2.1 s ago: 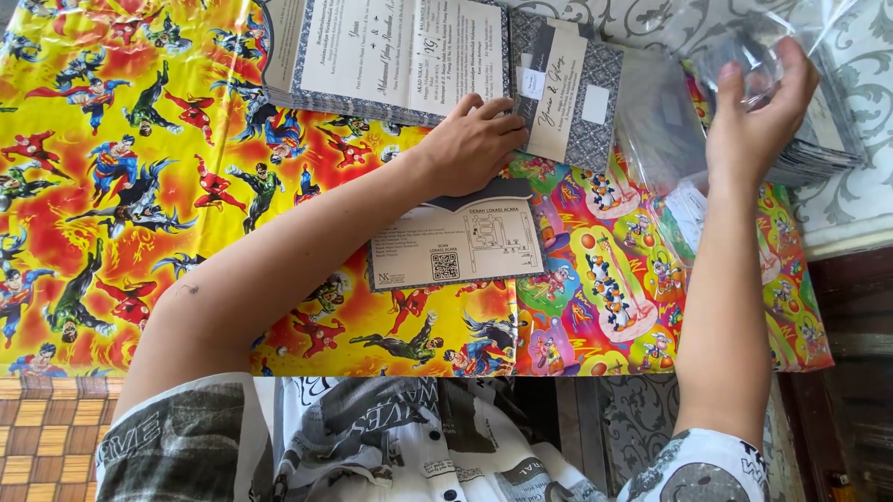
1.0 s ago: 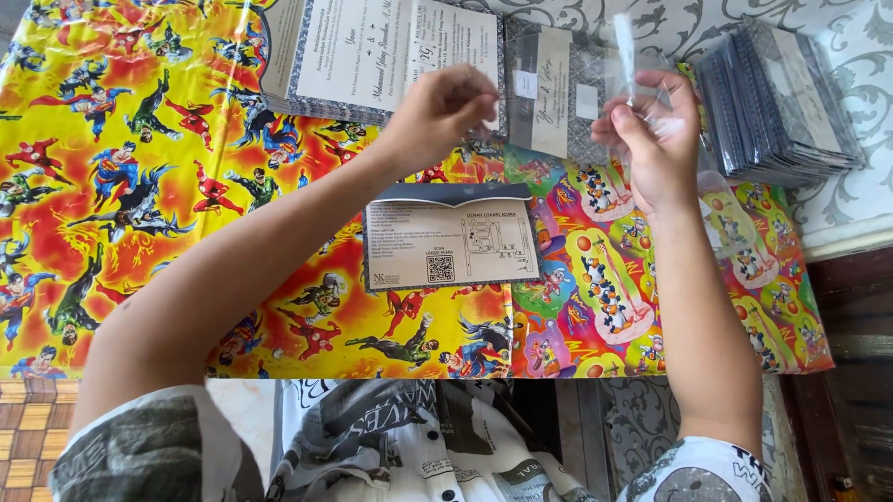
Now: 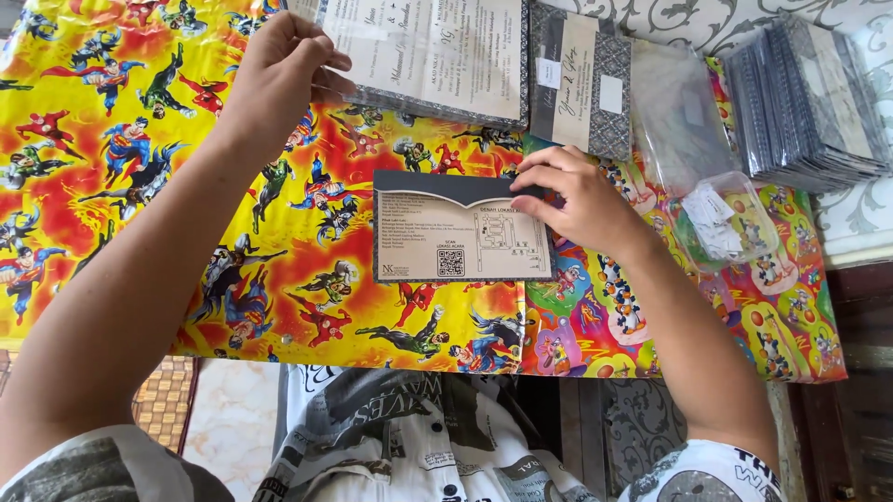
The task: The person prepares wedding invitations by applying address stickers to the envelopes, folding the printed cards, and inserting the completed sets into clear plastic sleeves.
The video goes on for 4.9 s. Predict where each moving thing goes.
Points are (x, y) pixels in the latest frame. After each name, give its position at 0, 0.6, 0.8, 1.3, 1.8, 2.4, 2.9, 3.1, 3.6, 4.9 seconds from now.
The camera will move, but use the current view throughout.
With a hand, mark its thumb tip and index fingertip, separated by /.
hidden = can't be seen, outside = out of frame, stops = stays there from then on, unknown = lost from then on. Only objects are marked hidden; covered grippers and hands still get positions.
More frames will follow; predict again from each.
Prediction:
folded navy and cream invitation card: (463, 227) (458, 225) (481, 250) (609, 116) (599, 108) (566, 129) (567, 140) (557, 127) (562, 120) (554, 125)
clear plastic sleeve: (412, 72) (411, 80) (410, 80) (371, 236) (436, 291) (450, 315) (449, 311) (439, 308) (431, 307) (392, 282)
left hand: (325, 36)/(325, 48) (314, 87)/(312, 74) (307, 76)/(314, 65) (377, 140)/(393, 122) (443, 196)/(465, 159) (437, 205)/(477, 148) (408, 210)/(430, 169) (418, 198)/(442, 156) (419, 171)/(448, 136) (432, 187)/(446, 138)
right hand: (517, 201)/(515, 190) (507, 220)/(513, 196) (535, 243)/(519, 209) (621, 197)/(604, 155) (539, 194)/(533, 176) (543, 213)/(532, 186) (543, 218)/(533, 183) (542, 210)/(531, 181) (549, 190)/(541, 182) (538, 206)/(527, 184)

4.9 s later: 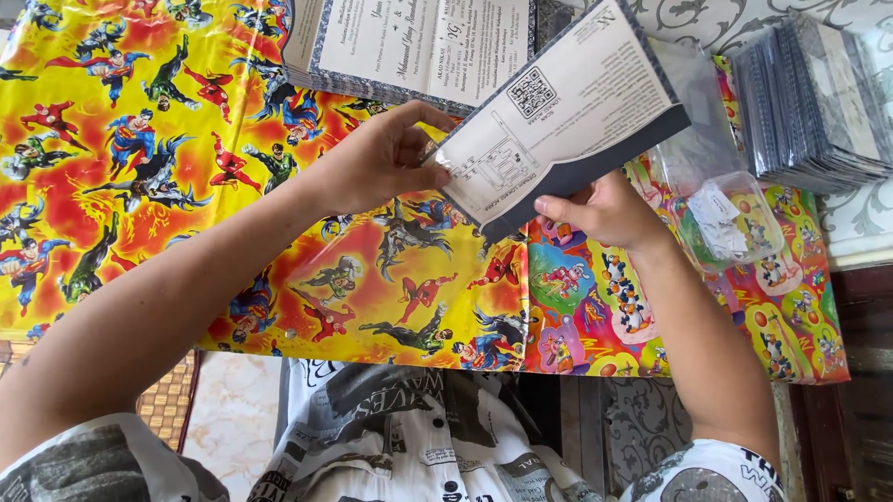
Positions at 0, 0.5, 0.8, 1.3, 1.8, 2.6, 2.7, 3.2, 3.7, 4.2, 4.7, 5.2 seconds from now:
folded navy and cream invitation card: (561, 123) (547, 119) (519, 148) (552, 115) (520, 153) (458, 190) (449, 196) (413, 229) (406, 237) (400, 242) (410, 233) (421, 245)
clear plastic sleeve: (396, 279) (374, 265) (371, 265) (375, 255) (384, 258) (393, 242) (393, 242) (406, 235) (406, 237) (400, 242) (410, 233) (421, 245)
left hand: (437, 184)/(452, 134) (446, 164)/(448, 121) (451, 169)/(455, 125) (446, 168)/(443, 121) (449, 176)/(448, 125) (452, 176)/(449, 119) (452, 176)/(451, 118) (451, 175)/(451, 119) (451, 176)/(450, 119) (455, 182)/(459, 124) (444, 181)/(446, 121) (440, 200)/(447, 133)
right hand: (544, 204)/(533, 181) (541, 186)/(541, 158) (540, 185)/(537, 154) (571, 164)/(592, 107) (543, 191)/(548, 142) (535, 181)/(551, 141) (531, 188)/(545, 150) (511, 217)/(512, 186) (512, 219)/(503, 191) (496, 228)/(496, 217) (507, 207)/(509, 199) (523, 193)/(520, 186)

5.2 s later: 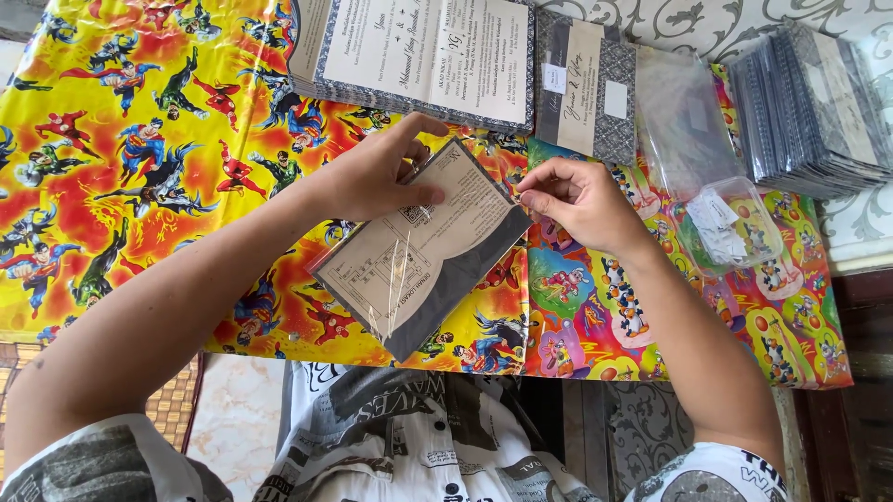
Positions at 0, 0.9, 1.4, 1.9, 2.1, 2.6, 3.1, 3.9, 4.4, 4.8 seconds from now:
folded navy and cream invitation card: (421, 248) (420, 264) (421, 269) (425, 269) (426, 269) (426, 269) (421, 271) (421, 269) (420, 265) (425, 262)
clear plastic sleeve: (421, 248) (420, 264) (421, 269) (425, 269) (426, 269) (426, 269) (421, 271) (421, 269) (420, 265) (425, 262)
small white name label: hidden hidden hidden hidden hidden hidden hidden (728, 215) (765, 160) (608, 137)
left hand: (441, 204)/(448, 139) (443, 204)/(440, 158) (444, 220)/(452, 174) (442, 218)/(456, 159) (444, 219)/(449, 163) (445, 217)/(439, 177) (438, 203)/(430, 178) (434, 203)/(430, 168) stops
right hand: (523, 198)/(519, 190) (736, 184)/(739, 185) (722, 232)/(728, 232) (719, 232)/(722, 215) (720, 233)/(720, 207) (716, 222)/(718, 215) (717, 224)/(718, 210) (730, 214)/(743, 209) (764, 160)/(775, 162) (612, 141)/(623, 127)

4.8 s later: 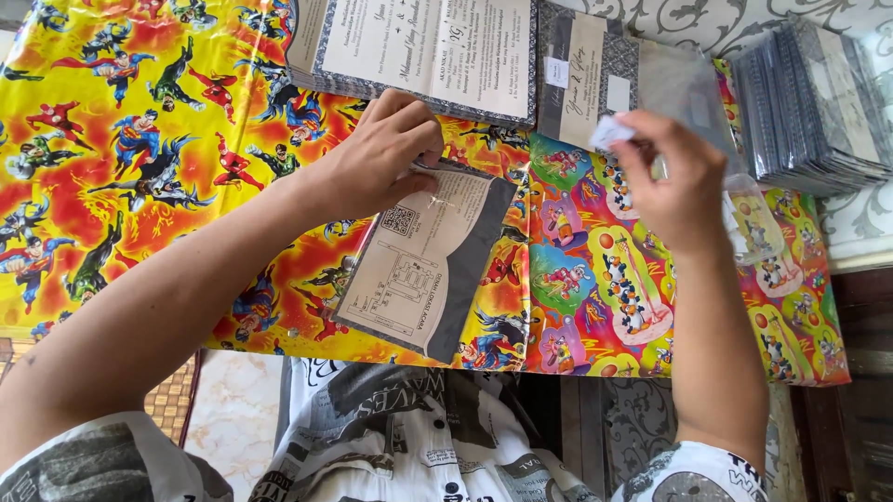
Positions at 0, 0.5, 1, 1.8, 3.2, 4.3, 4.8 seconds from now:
folded navy and cream invitation card: (426, 259) (429, 264) (426, 267) (427, 288) (455, 264) (440, 287) (436, 287)
clear plastic sleeve: (426, 259) (429, 264) (426, 267) (427, 288) (455, 264) (440, 287) (436, 287)
small white name label: (611, 134) (541, 174) (531, 179) (504, 203) hidden hidden hidden
left hand: (442, 187)/(430, 160) (448, 195)/(436, 170) (457, 193)/(439, 177) (473, 221)/(457, 200) (473, 195)/(472, 142) (445, 197)/(465, 157) (438, 198)/(454, 163)
right hand: (615, 138)/(627, 124) (553, 178)/(566, 170) (551, 189)/(543, 175) (514, 196)/(507, 187) (536, 186)/(530, 183) (506, 197)/(493, 191) (505, 228)/(505, 173)

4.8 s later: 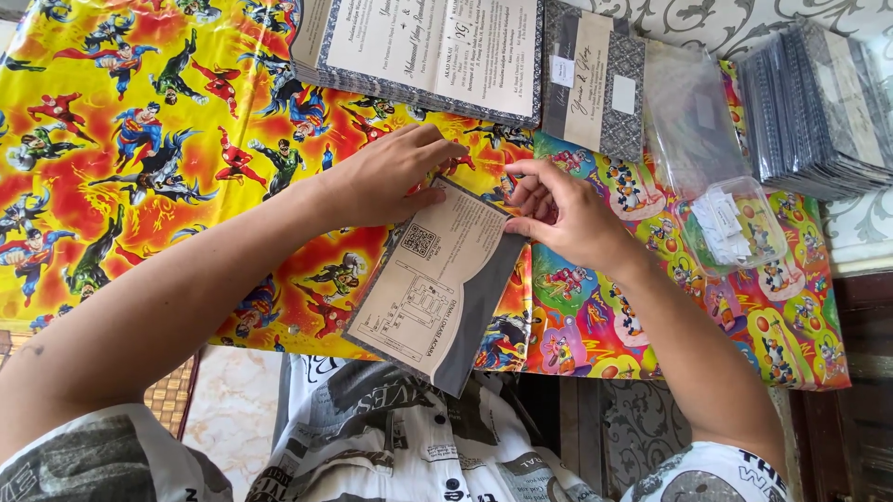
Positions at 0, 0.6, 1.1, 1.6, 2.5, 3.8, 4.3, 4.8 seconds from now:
folded navy and cream invitation card: (438, 284) (454, 280) (447, 280) (460, 276) (453, 271) stops
clear plastic sleeve: (438, 284) (454, 280) (447, 280) (460, 276) (453, 271) stops
left hand: (442, 195)/(458, 161) (444, 193)/(448, 169) (441, 194)/(452, 174) (450, 191)/(454, 171) (487, 306)/(500, 253) (485, 305)/(517, 247) (483, 310)/(501, 216) (487, 294)/(475, 186)
right hand: (508, 226)/(509, 171) (511, 205)/(504, 195) (508, 212)/(503, 211) (516, 201)/(512, 190) (520, 204)/(521, 194) (496, 195)/(498, 196) (520, 203)/(501, 199) (507, 208)/(496, 191)

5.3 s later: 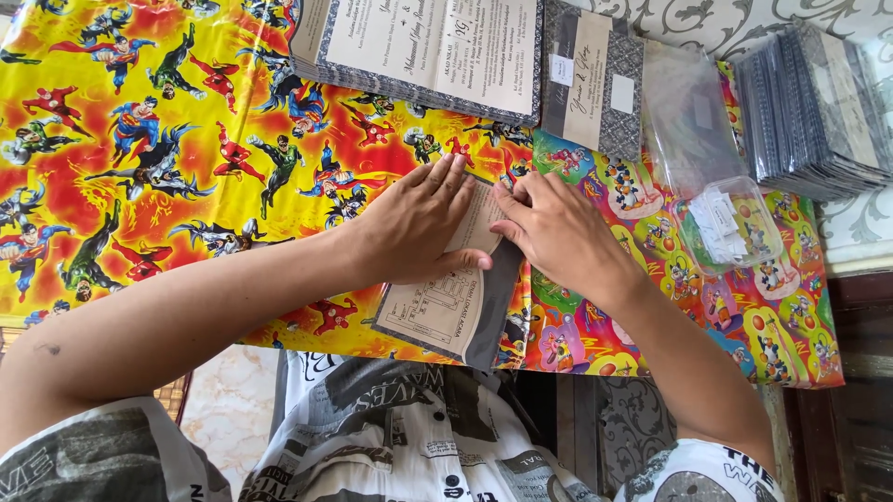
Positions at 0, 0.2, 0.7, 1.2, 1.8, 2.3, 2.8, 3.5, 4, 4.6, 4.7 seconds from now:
folded navy and cream invitation card: (452, 265) (452, 265) (446, 245) (450, 256) (452, 251) (455, 268) (472, 282) (530, 271) (504, 236) (511, 159) (533, 145)
clear plastic sleeve: (452, 265) (452, 265) (446, 245) (450, 256) (452, 251) (455, 268) (472, 282) (530, 271) (504, 236) (511, 159) (533, 145)
left hand: (492, 272)/(469, 181) (492, 262)/(464, 179) (479, 244)/(443, 154) (485, 250)/(456, 164) (473, 233)/(432, 156) (451, 205)/(426, 157) (464, 207)/(460, 183) (451, 185)/(463, 180) (450, 159)/(466, 161) (447, 138)/(453, 133) (450, 134)/(434, 141)
right hand: (493, 225)/(501, 205) (514, 226)/(522, 210) (531, 199)/(540, 173) (494, 219)/(491, 187) (523, 208)/(530, 213) (522, 194)/(525, 180) (507, 197)/(506, 185) (560, 171)/(553, 162) (584, 163)/(579, 164) (564, 145)/(619, 96) (579, 142)/(638, 99)

